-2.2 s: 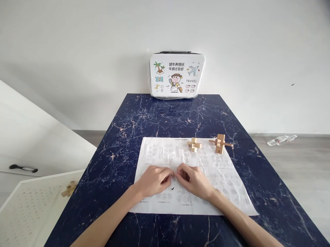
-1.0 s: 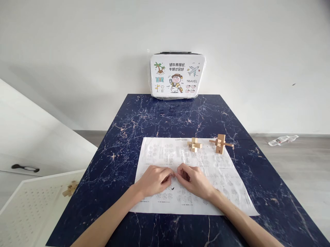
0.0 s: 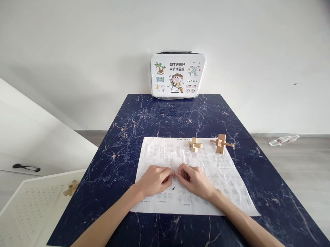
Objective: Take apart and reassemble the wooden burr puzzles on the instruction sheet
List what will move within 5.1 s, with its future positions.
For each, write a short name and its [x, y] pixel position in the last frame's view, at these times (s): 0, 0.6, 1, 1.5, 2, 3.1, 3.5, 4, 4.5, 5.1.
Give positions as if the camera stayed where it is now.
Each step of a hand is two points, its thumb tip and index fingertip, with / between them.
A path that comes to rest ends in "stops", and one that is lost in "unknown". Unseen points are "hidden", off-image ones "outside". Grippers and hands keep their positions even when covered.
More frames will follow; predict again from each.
light wooden burr puzzle: [195, 145] [195, 145] [195, 145] [195, 145] [195, 145] [187, 147] [181, 150] [176, 159] [171, 168] [170, 168]
left hand: [170, 176]/[171, 181] [170, 176]/[171, 180] [170, 176]/[171, 180] [170, 176]/[174, 178] [170, 175]/[174, 178] [170, 176]/[174, 178] [170, 176]/[174, 178] [172, 171]/[168, 152] [175, 180]/[176, 158] [175, 177]/[175, 158]
right hand: [178, 174]/[182, 178] [177, 174]/[182, 178] [177, 174]/[182, 178] [181, 170]/[182, 168] [195, 154]/[200, 143] [191, 155]/[189, 145] [188, 157]/[185, 153] [184, 164]/[182, 166] [179, 173]/[178, 168] [179, 175]/[178, 174]

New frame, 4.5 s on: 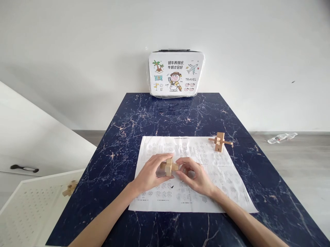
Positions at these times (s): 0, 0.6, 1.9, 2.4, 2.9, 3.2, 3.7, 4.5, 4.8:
light wooden burr puzzle: [169, 167] [169, 167] [170, 174] [169, 172] [165, 173] [164, 171] [165, 171] [168, 180] [165, 186]
light notched wooden piece: hidden hidden hidden hidden [166, 162] [152, 150] [151, 150] stops
left hand: [174, 178]/[174, 157] [174, 176]/[174, 157] [173, 189]/[174, 163] [169, 180]/[173, 158] [168, 169]/[168, 152] [159, 154]/[151, 142] [163, 161]/[161, 165] [161, 163]/[161, 175] [163, 164]/[163, 177]
right hand: [178, 172]/[176, 167] [177, 174]/[177, 173] [178, 176]/[174, 175] [177, 179]/[173, 170] [172, 181]/[172, 174] [173, 179]/[171, 173] [174, 176]/[171, 172] [173, 179]/[166, 170] [171, 184]/[166, 180]

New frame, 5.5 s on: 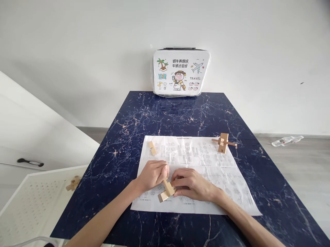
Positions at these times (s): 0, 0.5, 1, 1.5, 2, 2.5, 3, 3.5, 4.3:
light notched wooden piece: [152, 148] [152, 148] [152, 148] [152, 148] [153, 149] [158, 154] [159, 157] hidden hidden
light notched wooden piece: hidden [162, 165] [150, 158] [152, 158] [153, 159] [154, 159] hidden hidden hidden
light notched wooden piece: hidden [167, 182] [180, 155] [178, 156] [178, 155] [177, 154] [169, 152] [168, 155] hidden
left hand: [167, 166]/[166, 179] [153, 152]/[155, 163] [145, 142]/[145, 154] [152, 146]/[147, 143] [164, 161]/[156, 141] [165, 163]/[164, 146] [167, 165]/[169, 147] [170, 165]/[173, 155] [165, 161]/[167, 157]
right hand: [172, 196]/[169, 191] [173, 187]/[171, 185] [182, 160]/[185, 166] [183, 160]/[182, 157] [183, 160]/[182, 155] [184, 160]/[181, 153] [180, 169]/[172, 158] [181, 167]/[174, 162] [181, 166]/[176, 164]

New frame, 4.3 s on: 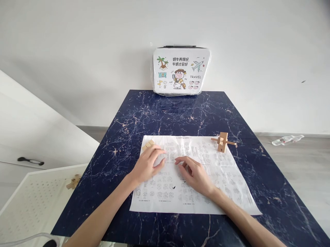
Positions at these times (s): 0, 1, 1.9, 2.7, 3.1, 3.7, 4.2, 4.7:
brown wooden cross puzzle: [223, 142] [225, 140] hidden [178, 169] [174, 165] stops
left hand: [165, 160]/[167, 156] [173, 175]/[172, 177] [173, 174]/[172, 176] [180, 186]/[179, 154] [175, 180]/[176, 150] [174, 177]/[174, 150] stops
right hand: [181, 165]/[176, 163] [213, 145]/[222, 133] unknown

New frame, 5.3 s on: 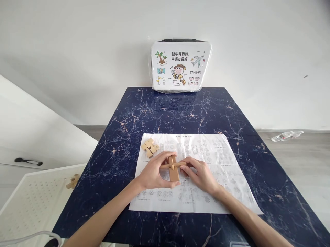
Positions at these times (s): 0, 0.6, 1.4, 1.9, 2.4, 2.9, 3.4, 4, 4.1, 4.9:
brown slotted wooden piece: hidden hidden hidden [168, 165] [155, 147] [164, 153] [159, 150] [155, 142] stops
brown slotted wooden piece: hidden hidden hidden hidden [175, 160] [176, 160] [176, 160] [172, 165] [172, 165] [158, 148]
brown notched wooden piece: hidden hidden hidden [179, 164] [180, 160] [180, 160] [180, 160] [179, 163] [178, 163] [187, 144]
left hand: [180, 186]/[179, 155] [181, 186]/[179, 152] [177, 182]/[176, 151] [175, 180]/[168, 146] [164, 153]/[154, 133] [170, 164]/[168, 144] [164, 155]/[163, 140] [180, 186]/[175, 147] [179, 183]/[176, 149] [165, 158]/[157, 136]
right hand: [181, 166]/[180, 168] [182, 165]/[180, 166] [183, 164]/[181, 165] [183, 164]/[179, 165] [186, 159]/[186, 165] [187, 159]/[186, 165] [187, 159]/[186, 165] [183, 162]/[181, 162] [183, 163]/[180, 163] [198, 145]/[197, 149]

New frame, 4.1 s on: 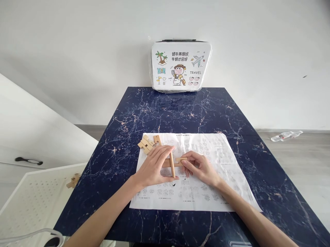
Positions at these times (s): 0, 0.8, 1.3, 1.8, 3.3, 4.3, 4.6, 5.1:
brown slotted wooden piece: [172, 164] [158, 147] [158, 145] hidden [156, 144] stops
brown notched wooden piece: [178, 162] [187, 143] [173, 149] [169, 149] [162, 143] stops
left hand: [180, 181]/[176, 147] [165, 157]/[158, 135] [164, 153]/[161, 135] [172, 164]/[176, 151] [167, 169]/[167, 178] stops
right hand: [183, 161]/[180, 162] [198, 144]/[197, 148] [184, 159]/[179, 150] [182, 165]/[172, 156] [184, 163]/[179, 164] stops

